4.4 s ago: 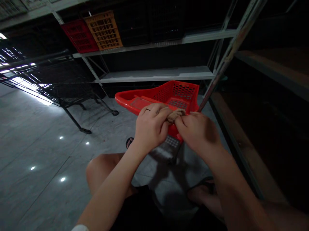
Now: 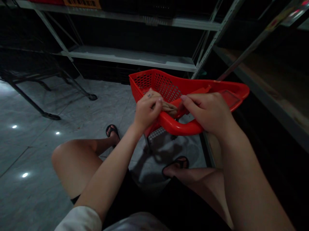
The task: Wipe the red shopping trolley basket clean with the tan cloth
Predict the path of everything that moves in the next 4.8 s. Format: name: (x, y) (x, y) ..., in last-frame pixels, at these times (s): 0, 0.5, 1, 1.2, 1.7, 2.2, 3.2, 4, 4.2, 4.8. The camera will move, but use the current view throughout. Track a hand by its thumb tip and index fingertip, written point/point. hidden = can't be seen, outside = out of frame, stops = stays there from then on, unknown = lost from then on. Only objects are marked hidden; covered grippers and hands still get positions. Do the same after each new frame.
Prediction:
red shopping trolley: (179, 106) (173, 103) (180, 101) (181, 100) (192, 106) (201, 95) (178, 102) (163, 102) (160, 96) (166, 100)
tan cloth: (162, 103) (219, 122) (177, 109) (203, 119) (214, 97) (213, 111) (198, 117) (140, 97) (170, 106) (158, 117)
left hand: (161, 97)/(163, 106) (212, 126)/(217, 120) (166, 110)/(177, 105) (193, 119)/(213, 119) (214, 90)/(220, 92) (202, 112)/(215, 121) (185, 119)/(205, 122) (152, 117)/(149, 103) (176, 132)/(177, 115) (157, 120)/(162, 114)
right hand: (181, 97)/(180, 111) (206, 96)/(206, 110) (220, 94)/(214, 91) (224, 97)/(213, 94) (236, 100)/(224, 111) (240, 106)/(227, 118) (230, 97)/(226, 108) (183, 113)/(179, 108) (186, 108)/(188, 114) (197, 98)/(195, 105)

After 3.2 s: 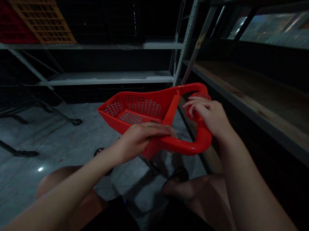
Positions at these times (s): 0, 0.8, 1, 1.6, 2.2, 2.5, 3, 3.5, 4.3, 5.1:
red shopping trolley: (152, 119) (137, 123) (134, 117) (142, 118) (145, 115) (141, 111) (142, 112) (146, 115) (144, 115) (148, 112)
tan cloth: (169, 133) (116, 120) (144, 126) (142, 134) (140, 126) (155, 105) (154, 117) (134, 119) (129, 117) (146, 124)
left hand: (158, 138)/(175, 138) (132, 137)/(126, 124) (155, 151)/(150, 134) (142, 137)/(146, 130) (148, 138)/(148, 125) (152, 132)/(152, 114) (163, 141)/(161, 124) (148, 134)/(140, 122) (131, 119)/(125, 112) (144, 123)/(143, 122)
right hand: (194, 108)/(194, 118) (155, 131)/(154, 125) (157, 126)/(164, 130) (166, 114)/(170, 119) (167, 112)/(170, 118) (167, 110)/(169, 117) (169, 109)/(171, 116) (170, 109)/(171, 115) (170, 109)/(172, 117) (172, 113)/(175, 118)

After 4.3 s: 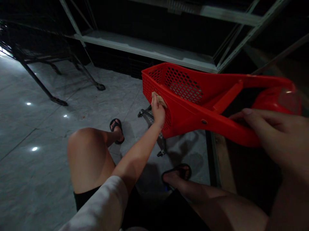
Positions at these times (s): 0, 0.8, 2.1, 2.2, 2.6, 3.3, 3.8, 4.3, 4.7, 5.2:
red shopping trolley: (189, 104) (197, 103) (208, 108) (208, 106) (204, 102) (216, 107) (207, 114) (202, 113) stops
tan cloth: (159, 99) (182, 114) (199, 99) (177, 94) (215, 114) (213, 119) (156, 101) (155, 100) (177, 119) (168, 109)
left hand: (160, 103)/(157, 92) (179, 113)/(179, 111) (190, 106)/(196, 103) (172, 100)/(177, 95) (212, 123)/(221, 119) (215, 128)/(226, 130) (152, 105)/(151, 97) (153, 104)/(152, 98) (177, 124)/(178, 120) (164, 110)/(165, 105)
right hand: (246, 111)/(231, 120) (246, 118)/(238, 123) (221, 101)/(220, 103) (225, 103)/(224, 107) (227, 108)/(224, 112) (237, 125)/(231, 126) (230, 125)/(226, 126) (222, 122)/(217, 122) (220, 121)/(218, 122) (219, 122)/(216, 122)

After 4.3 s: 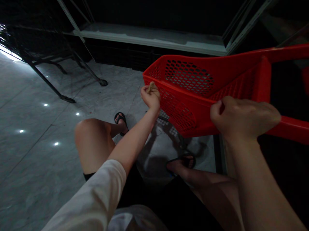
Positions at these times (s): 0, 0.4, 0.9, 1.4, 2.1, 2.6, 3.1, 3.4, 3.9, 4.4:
tan cloth: (153, 89) (176, 106) (167, 96) (187, 117) (177, 116) (150, 92) (167, 112) (144, 88) (172, 117) (172, 116)
left hand: (151, 93)/(149, 86) (176, 111)/(176, 107) (163, 98)/(163, 92) (188, 117)/(186, 114) (176, 118)/(174, 115) (150, 94)/(146, 91) (163, 112)/(161, 110) (138, 86)/(136, 83) (170, 121)/(169, 119) (173, 118)/(172, 116)
right hand: (221, 103)/(217, 104) (219, 102)/(219, 104) (218, 103)/(216, 105) (218, 105)/(217, 104) (217, 105)/(216, 105) (216, 106)/(214, 106) (217, 108)/(214, 108) (218, 109)/(215, 113) (218, 109)/(215, 111) (216, 110)/(214, 108)

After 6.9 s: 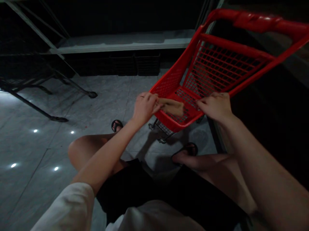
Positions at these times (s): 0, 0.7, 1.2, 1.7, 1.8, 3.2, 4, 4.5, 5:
red shopping trolley: (198, 83) (195, 83) (192, 85) (186, 84) (185, 84) (177, 79) (174, 83) (177, 93) (165, 88)
tan cloth: (171, 107) (161, 99) (175, 130) hidden hidden (177, 113) (146, 116) (178, 146) (167, 129)
left hand: (163, 106)/(158, 104) (156, 98)/(162, 96) (176, 123)/(176, 120) (175, 120)/(175, 119) (186, 124)/(187, 123) (174, 111)/(175, 107) (141, 109)/(143, 111) (178, 130)/(177, 129) (173, 118)/(179, 114)
right hand: (197, 101)/(198, 106) (192, 96)/(196, 102) (201, 100)/(201, 102) (198, 95)/(197, 97) (197, 95)/(198, 97) (181, 91)/(171, 94) (178, 98)/(175, 105) (188, 122)/(184, 121) (192, 114)/(190, 113)

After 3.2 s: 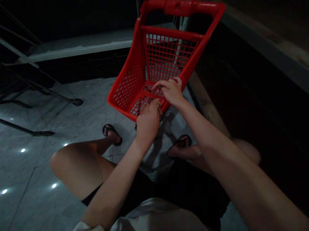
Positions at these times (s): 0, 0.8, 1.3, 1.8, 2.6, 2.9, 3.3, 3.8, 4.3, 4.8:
red shopping trolley: (154, 74) (151, 77) (155, 87) (143, 84) (146, 84) (145, 81) (142, 78) (145, 87) (140, 84) (140, 86)
tan cloth: (159, 108) (129, 116) (164, 141) (152, 126) (158, 130) (159, 130) (149, 104) (128, 92) (182, 118) (101, 75)
left hand: (155, 106)/(156, 102) (122, 109)/(125, 111) (162, 125)/(161, 124) (155, 114)/(161, 109) (161, 115)/(155, 116) (164, 124)/(157, 118) (149, 99)/(146, 102) (130, 88)/(126, 92) (176, 113)/(176, 107) (98, 72)/(102, 69)
right hand: (161, 85)/(152, 90) (158, 92)/(157, 100) (170, 115)/(168, 115) (175, 106)/(175, 106) (176, 105)/(176, 107) (177, 105)/(177, 109) (159, 105)/(162, 108) (171, 113)/(173, 119) (180, 106)/(181, 112) (174, 107)/(177, 119)

